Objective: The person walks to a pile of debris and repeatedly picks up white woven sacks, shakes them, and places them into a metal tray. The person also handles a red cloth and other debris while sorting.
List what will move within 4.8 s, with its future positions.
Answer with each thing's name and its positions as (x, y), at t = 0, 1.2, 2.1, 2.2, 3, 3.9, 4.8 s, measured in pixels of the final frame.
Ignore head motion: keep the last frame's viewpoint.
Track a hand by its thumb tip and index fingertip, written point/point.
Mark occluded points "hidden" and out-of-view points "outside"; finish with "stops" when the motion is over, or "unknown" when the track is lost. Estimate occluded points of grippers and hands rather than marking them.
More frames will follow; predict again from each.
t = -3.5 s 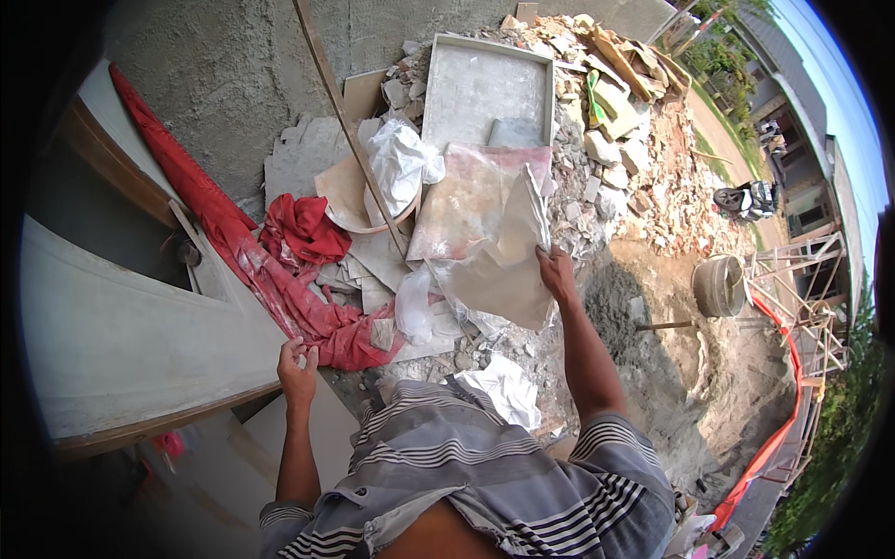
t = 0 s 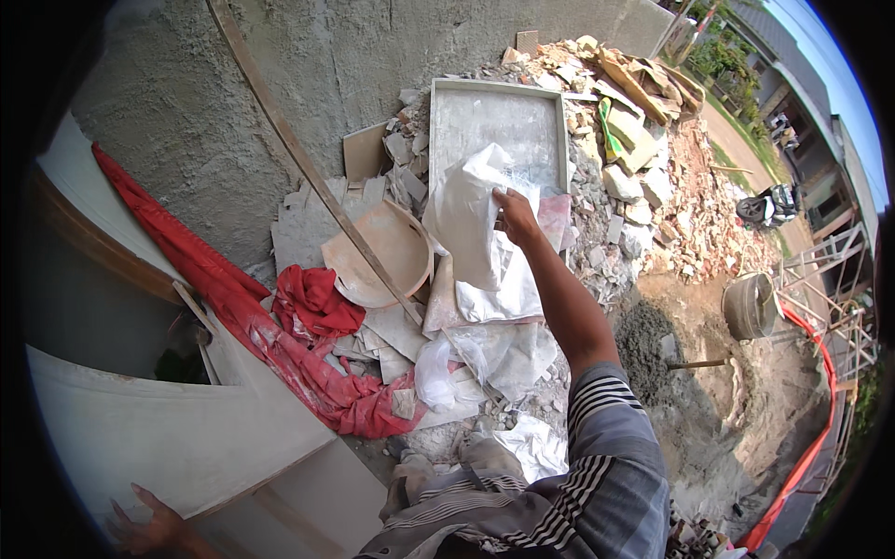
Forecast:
white woven sack: (468, 212) (410, 247) (343, 298) (343, 300) (389, 289) (350, 324) (365, 351)
right hand: (495, 189)/(487, 192) (497, 213)/(509, 184) (350, 314)/(353, 305) (350, 280)/(357, 287) (375, 201)/(367, 208) (349, 308)/(342, 258) (330, 331)/(329, 315)

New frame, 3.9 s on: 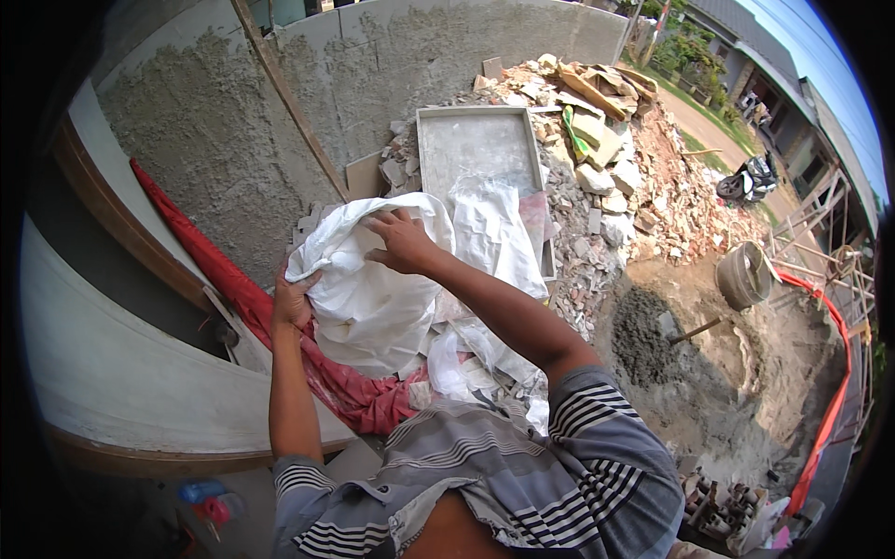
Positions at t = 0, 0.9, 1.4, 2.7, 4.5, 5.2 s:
white woven sack: (371, 284) (382, 304) (397, 301) (376, 290) (412, 304) (480, 313)
left hand: (321, 274)/(309, 244) (324, 270)/(318, 253) (350, 273)/(340, 254) (306, 276)/(299, 263) (344, 271)/(342, 263) (458, 260)/(462, 256)
right hand: (371, 259)/(365, 223) (358, 274)/(357, 261) (358, 258)/(360, 250) (356, 218)/(359, 216) (428, 235)/(428, 232) (481, 283)/(479, 248)

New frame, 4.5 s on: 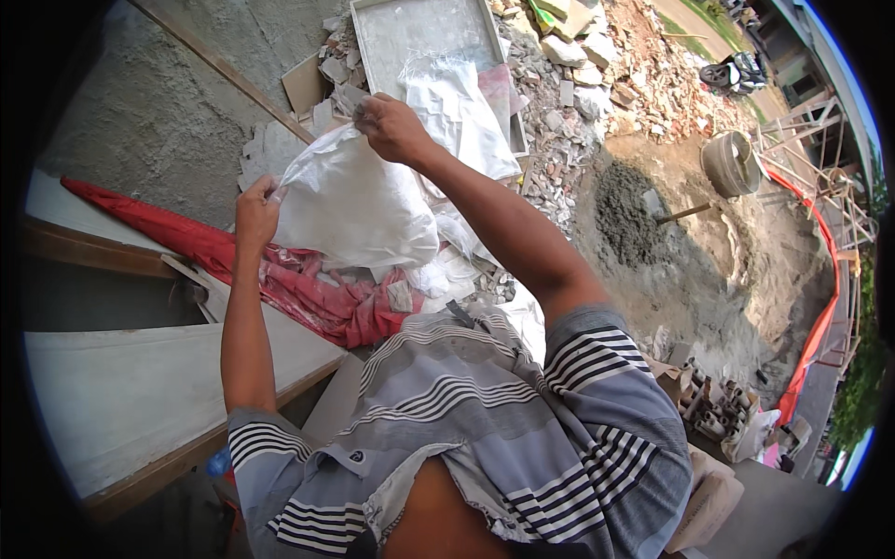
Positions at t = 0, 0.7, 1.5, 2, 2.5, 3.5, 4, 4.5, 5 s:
white woven sack: (357, 203) (413, 200) (658, 198) (682, 205) (650, 227) (587, 136) (552, 125) (517, 166) (497, 146)
left hand: (275, 187)/(272, 178) (400, 142)/(405, 136) (376, 248)/(371, 241) (361, 333)/(355, 337) (373, 307)/(368, 308) (500, 193)/(493, 190) (495, 130)/(462, 114) (484, 118)/(473, 110) (439, 104)/(427, 99)
right hand: (360, 120)/(360, 117) (431, 163)/(424, 123) (725, 179)/(725, 183) (717, 194)/(718, 198) (701, 210)/(704, 213) (643, 94)/(637, 100) (615, 66)/(615, 67) (561, 91)/(558, 83) (538, 52)/(535, 48)

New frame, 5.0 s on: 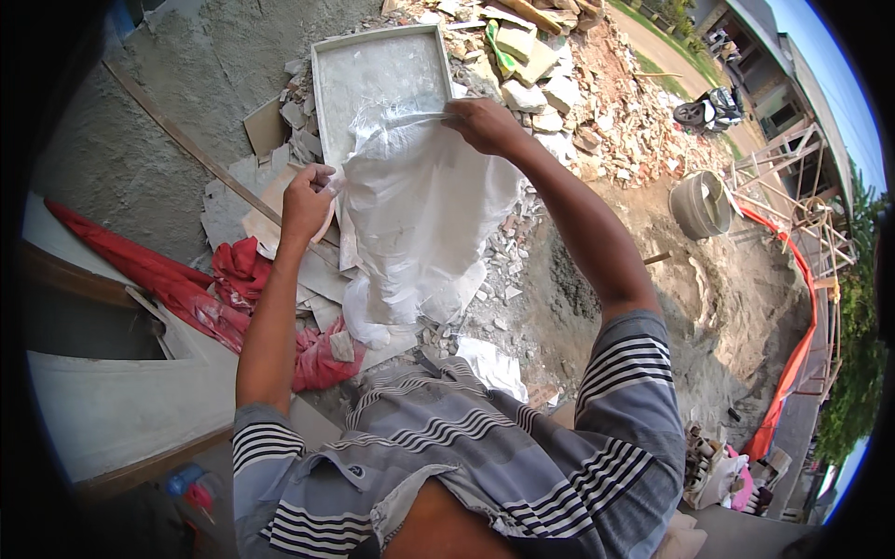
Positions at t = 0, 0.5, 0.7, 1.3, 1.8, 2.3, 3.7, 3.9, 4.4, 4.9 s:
white woven sack: (424, 212) (402, 83) (383, 89) (398, 197) stops
stained white woven sack: (491, 368) (491, 368) (491, 368) (491, 368) (491, 368) (491, 368) (460, 344) (467, 345) (532, 337) (514, 275)
left hand: (342, 183)/(334, 176) (284, 339)/(282, 339) (303, 418)/(304, 420) (316, 425)/(316, 429) (316, 410)/(313, 409) (320, 419)/(316, 400) (318, 416)/(310, 400) (318, 417)/(312, 404) (333, 366)/(330, 362) (443, 280)/(430, 262)
right hand: (445, 120)/(446, 114) outside (410, 67)/(410, 61) (403, 276)/(401, 260) (443, 444)/(450, 448) (417, 417)/(422, 421) (447, 419)/(446, 420) (469, 415)/(469, 413) (540, 371)/(539, 365) (582, 297)/(579, 290)

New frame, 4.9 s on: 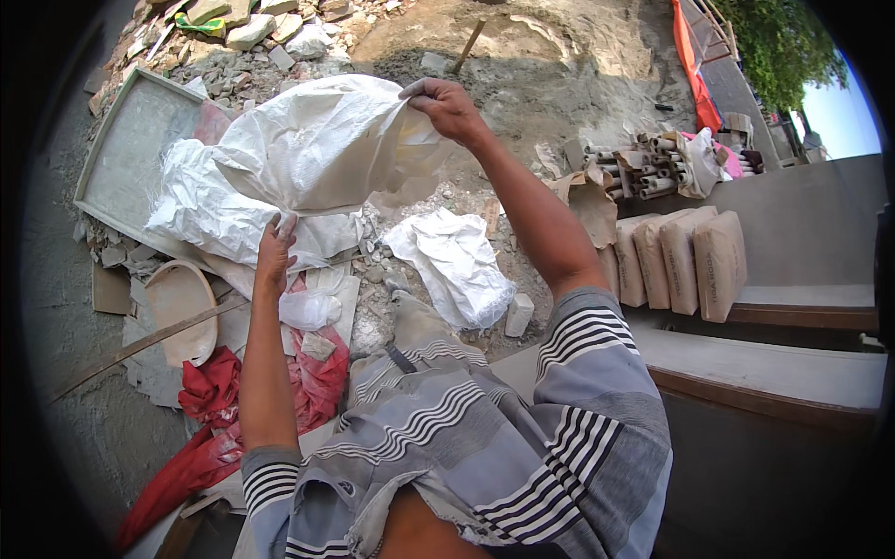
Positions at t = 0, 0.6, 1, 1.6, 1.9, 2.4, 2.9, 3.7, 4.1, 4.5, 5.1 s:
stained white woven sack: (336, 147) (337, 173) (330, 197) (360, 151) (375, 124) (388, 122) (417, 136) (374, 136) (330, 140) (274, 147) (296, 53)
left hand: (294, 215)/(279, 215) (296, 151)/(308, 157) (280, 135)/(294, 144) (238, 218)/(257, 227) (237, 271)/(250, 278) (248, 263)/(256, 272) (255, 258)/(264, 266) (294, 132)/(281, 98) (231, 97)/(231, 92) (218, 76)/(217, 66) (222, 241)/(219, 254)
right hand: (412, 103)/(403, 101) (342, 209)/(353, 162) (353, 165)/(352, 163) (374, 104)/(367, 102) (400, 76)/(393, 76) (423, 85)/(420, 85) (443, 87)/(446, 87) (443, 67)/(440, 70) (417, 79)/(420, 75) (345, 123)/(344, 56) outside

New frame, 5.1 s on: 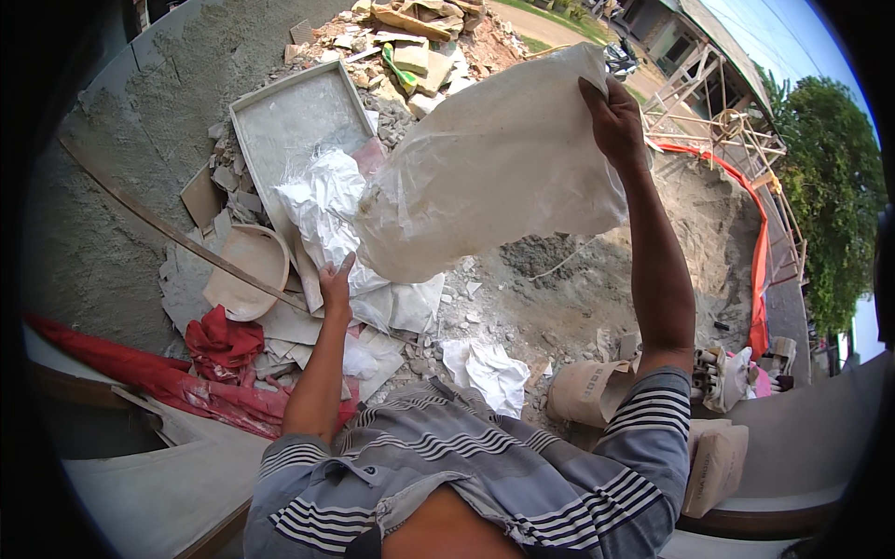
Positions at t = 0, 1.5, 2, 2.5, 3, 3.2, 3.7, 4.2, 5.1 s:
stained white woven sack: (492, 168) (557, 223) (570, 239) (551, 224) (483, 239) (450, 257) (375, 243) (362, 257) (347, 255)
left hand: (353, 252)/(335, 259) (411, 257)/(419, 258) (437, 251)/(441, 248) (391, 248)/(388, 253) (393, 253)/(364, 223) (437, 217)/(428, 186) (331, 155)/(335, 158) (266, 185)/(271, 186) (244, 206)/(249, 194)
right hand: (584, 84)/(575, 78) (749, 97)/(751, 91) (749, 121)/(756, 115) (728, 122)/(724, 130) (511, 172)/(531, 172) (432, 208)/(450, 195) (453, 269)/(460, 254) (441, 214)/(447, 207) (431, 208)/(426, 213)

